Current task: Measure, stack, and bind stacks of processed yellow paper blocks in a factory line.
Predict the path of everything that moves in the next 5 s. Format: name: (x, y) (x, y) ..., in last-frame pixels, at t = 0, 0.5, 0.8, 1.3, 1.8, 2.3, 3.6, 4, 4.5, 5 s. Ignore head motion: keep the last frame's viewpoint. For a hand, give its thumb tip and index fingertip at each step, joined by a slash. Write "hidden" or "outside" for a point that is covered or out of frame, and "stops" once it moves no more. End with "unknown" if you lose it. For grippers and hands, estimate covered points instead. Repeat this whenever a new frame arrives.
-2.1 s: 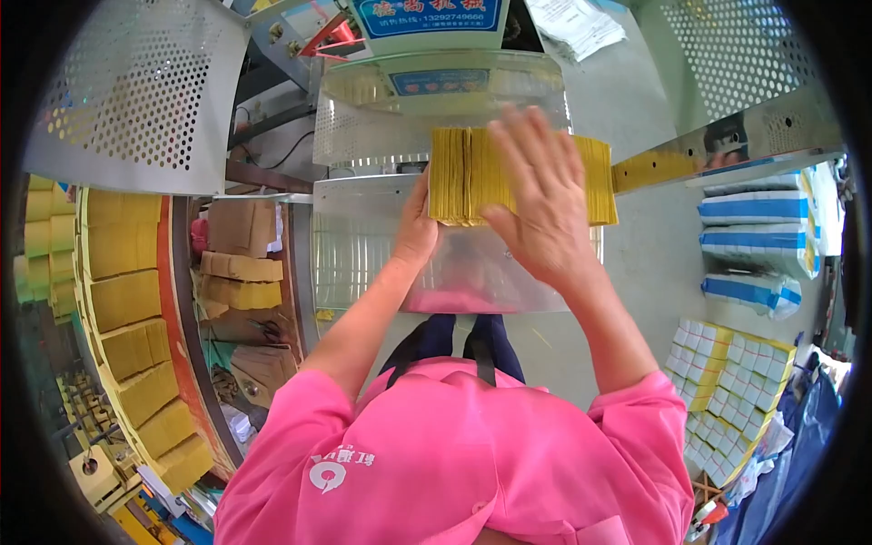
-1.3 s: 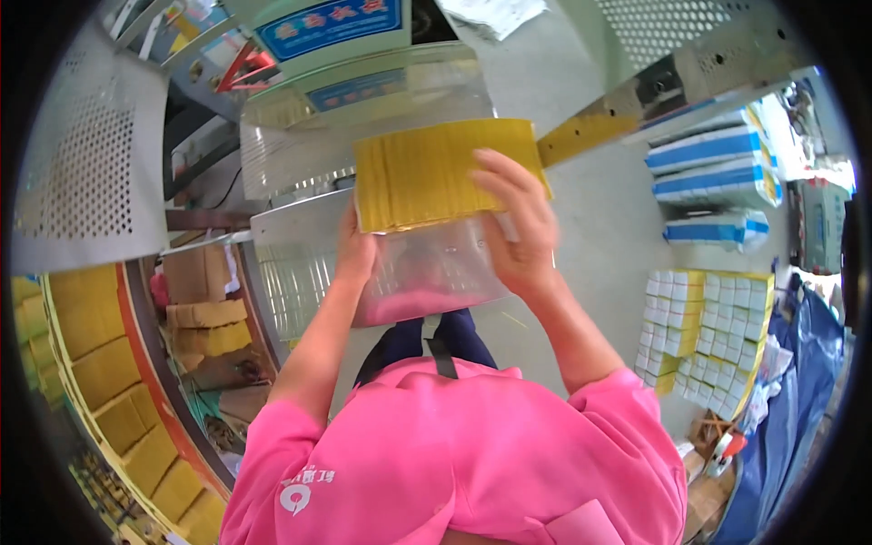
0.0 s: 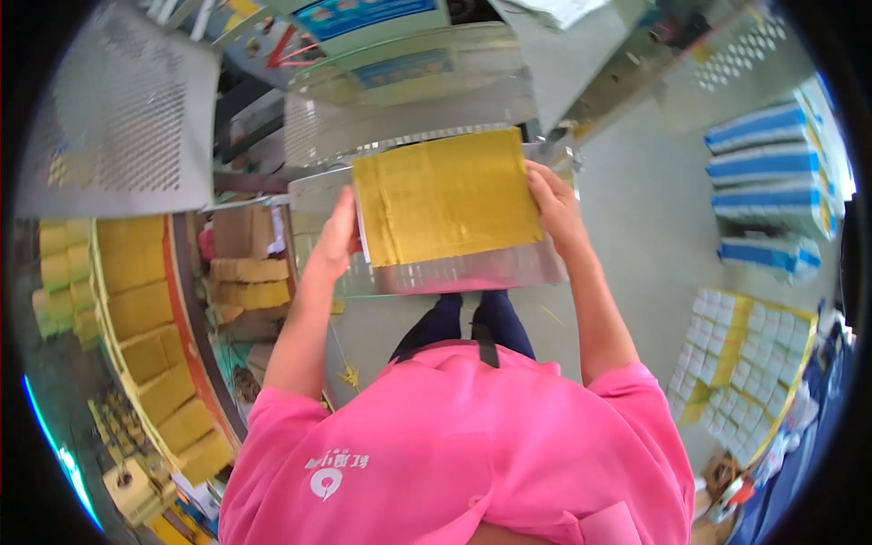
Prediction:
yellow paper stack: (447, 196) (445, 198) (449, 188) (444, 142) (441, 140) (449, 135) (429, 186) (432, 184) (422, 203) (591, 377)
left hand: (348, 189)/(378, 192) (361, 203)/(380, 195) (366, 196)/(390, 179) (371, 147)/(388, 135) (376, 150)/(388, 134) (384, 144)/(398, 134) (368, 197)/(364, 189) (374, 195)/(364, 182) (360, 183)/(375, 179) (564, 321)/(567, 316)
right hand: (527, 176)/(514, 170) (527, 177)/(516, 160) (529, 171)/(517, 153) (526, 125)/(515, 113) (521, 125)/(509, 112) (524, 122)/(508, 117) (504, 189)/(508, 188) (513, 169)/(508, 173) (488, 196)/(485, 192) (617, 384)/(619, 371)

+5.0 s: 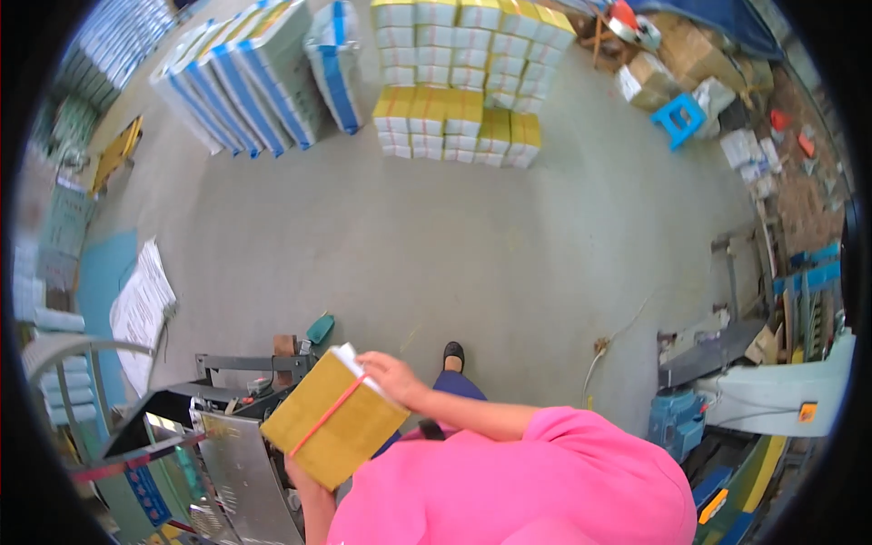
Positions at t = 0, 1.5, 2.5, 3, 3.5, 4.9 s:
yellow paper stack: (335, 417) (520, 121) (499, 126) (498, 122) hidden hidden
left hand: (289, 440)/(299, 425) (498, 140)/(501, 141) (480, 145)/(485, 148) (473, 189)/(460, 200) (613, 253)/(615, 251) (599, 503)/(593, 496)
right hand: (365, 366)/(356, 360) (519, 107)/(518, 117) (514, 116)/(513, 125) (531, 150)/(526, 149) (522, 148)/(520, 150) (384, 432)/(383, 429)

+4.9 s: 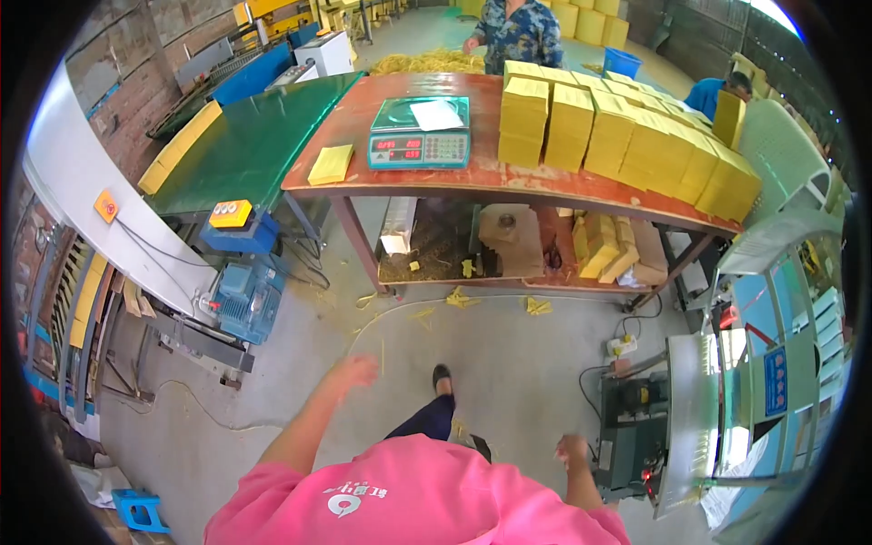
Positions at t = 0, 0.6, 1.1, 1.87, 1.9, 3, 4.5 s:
left hand: (371, 361)/(374, 363) (434, 112)/(429, 117) (436, 119)/(431, 125) (431, 111)/(433, 117) (430, 111)/(433, 118) (433, 104)/(433, 115) (425, 111)/(434, 112)
right hand: (560, 451)/(560, 452) (481, 213)/(478, 210) (452, 133)/(457, 119) (444, 113)/(443, 103) (444, 112)/(443, 101) (443, 110)/(441, 108) (456, 118)/(454, 116)

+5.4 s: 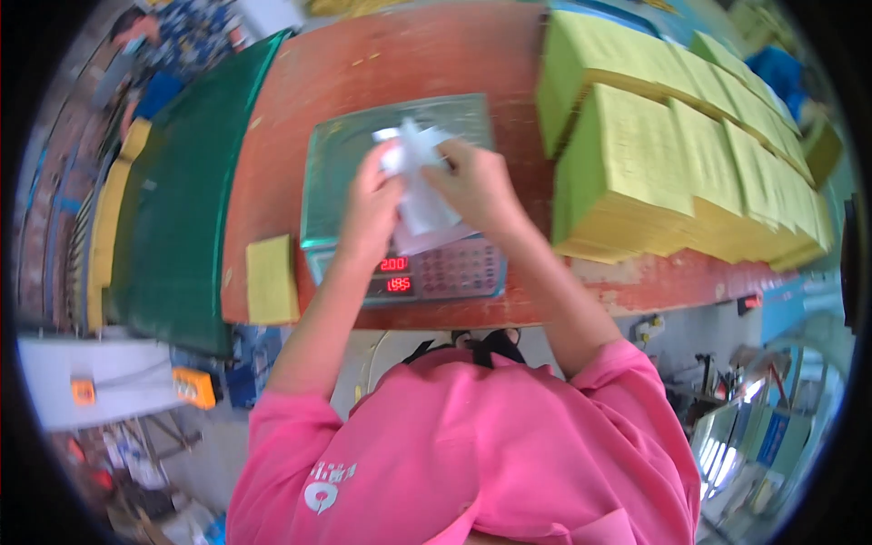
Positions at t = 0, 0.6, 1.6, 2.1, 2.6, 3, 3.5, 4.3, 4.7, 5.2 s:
yellow paper stack: (620, 177) (620, 177) (592, 170) (593, 173) (589, 187) (585, 183) (593, 183) (555, 276) (568, 272) (660, 418)
white paper sheet: (413, 170) (511, 164) (593, 133) (592, 135) (588, 148) (592, 132) (602, 142) (608, 286) (557, 240) (644, 361)
white paper sheet: (433, 191) (553, 289) (567, 305) (568, 313) (602, 354) (586, 350) (585, 293) (555, 365) (573, 359) (655, 502)
left hand: (402, 177)/(398, 146) (458, 187)/(472, 167) (576, 123)/(570, 95) (567, 112)/(561, 87) (615, 126)/(605, 108) (616, 119)/(603, 101) (634, 121)/(617, 98) (639, 256)/(668, 217) (579, 235)/(579, 199) (636, 396)/(649, 368)
right hand: (430, 173)/(439, 161) (578, 288)/(584, 290) (582, 294)/(581, 285) (582, 299)/(590, 301) (607, 332)/(604, 333) (600, 332)/(593, 327) (608, 275)/(606, 264) (562, 343)/(556, 340) (582, 350)/(579, 332) (662, 492)/(666, 480)

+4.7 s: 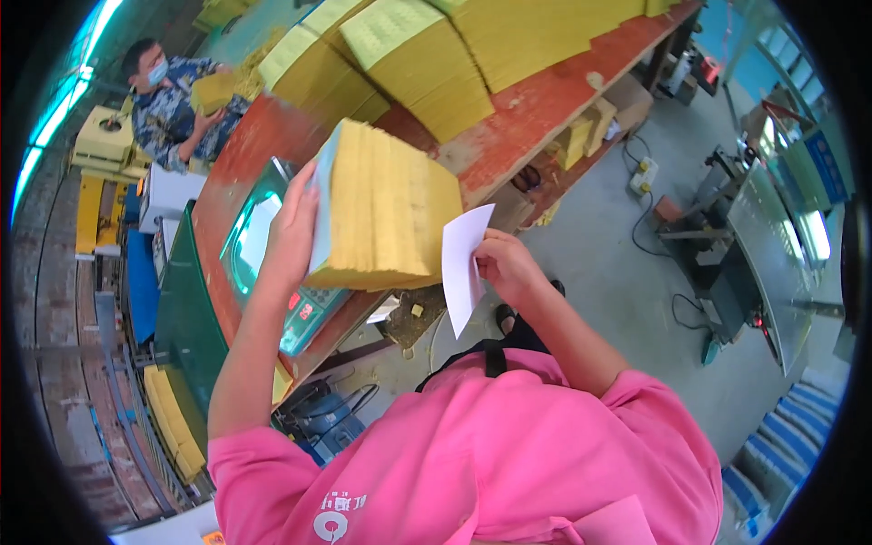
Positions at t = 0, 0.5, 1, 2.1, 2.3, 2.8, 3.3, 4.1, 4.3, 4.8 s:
yellow paper stack: (381, 207) (651, 248) (777, 282) (765, 285) (768, 285) (776, 282) (767, 281) (800, 282) (791, 276) (807, 281)
white paper sheet: (323, 202) (561, 211) (748, 244) hidden hidden hidden (749, 259) hidden hidden hidden
white paper sheet: (463, 266) (713, 341) (800, 346) (789, 313) (792, 314) (797, 305) (802, 296) hidden hidden hidden
left hand: (315, 188)/(319, 164) (591, 248)/(585, 211) (757, 245)/(756, 235) (775, 244)/(763, 243) (773, 243)/(762, 244) (776, 244)/(763, 240) (767, 241)/(758, 251) (791, 258)/(789, 241) (786, 243)/(780, 236) (784, 262)/(785, 247)
right hand: (474, 252)/(458, 239) (727, 325)/(719, 307) (804, 337)/(805, 336) (788, 319)/(792, 306) (796, 314)/(791, 305) (808, 309)/(800, 301) (797, 307)/(794, 299) (816, 343)/(820, 338) unknown

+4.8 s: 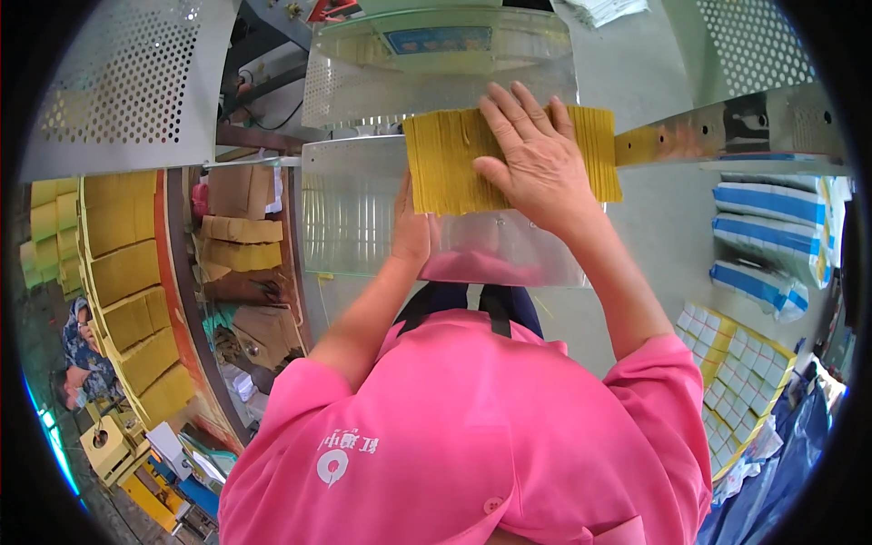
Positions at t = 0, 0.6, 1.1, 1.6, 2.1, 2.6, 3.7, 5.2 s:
yellow paper stack: (511, 159) (508, 160) (507, 158) (504, 159) (506, 157) (510, 156) (515, 159) (493, 181)
left hand: (437, 192)/(428, 168) (414, 175)/(427, 161) (391, 150)/(431, 154) (387, 156)/(424, 156) (445, 159)/(415, 129) (463, 163)/(415, 124) (416, 156)/(431, 144) (434, 165)/(432, 159)
right hand: (482, 160)/(492, 94) (478, 146)/(480, 94) (504, 168)/(482, 149) (500, 171)/(471, 143) (509, 167)/(489, 137) (502, 169)/(476, 138) (592, 192)/(590, 179) (573, 185)/(567, 169)

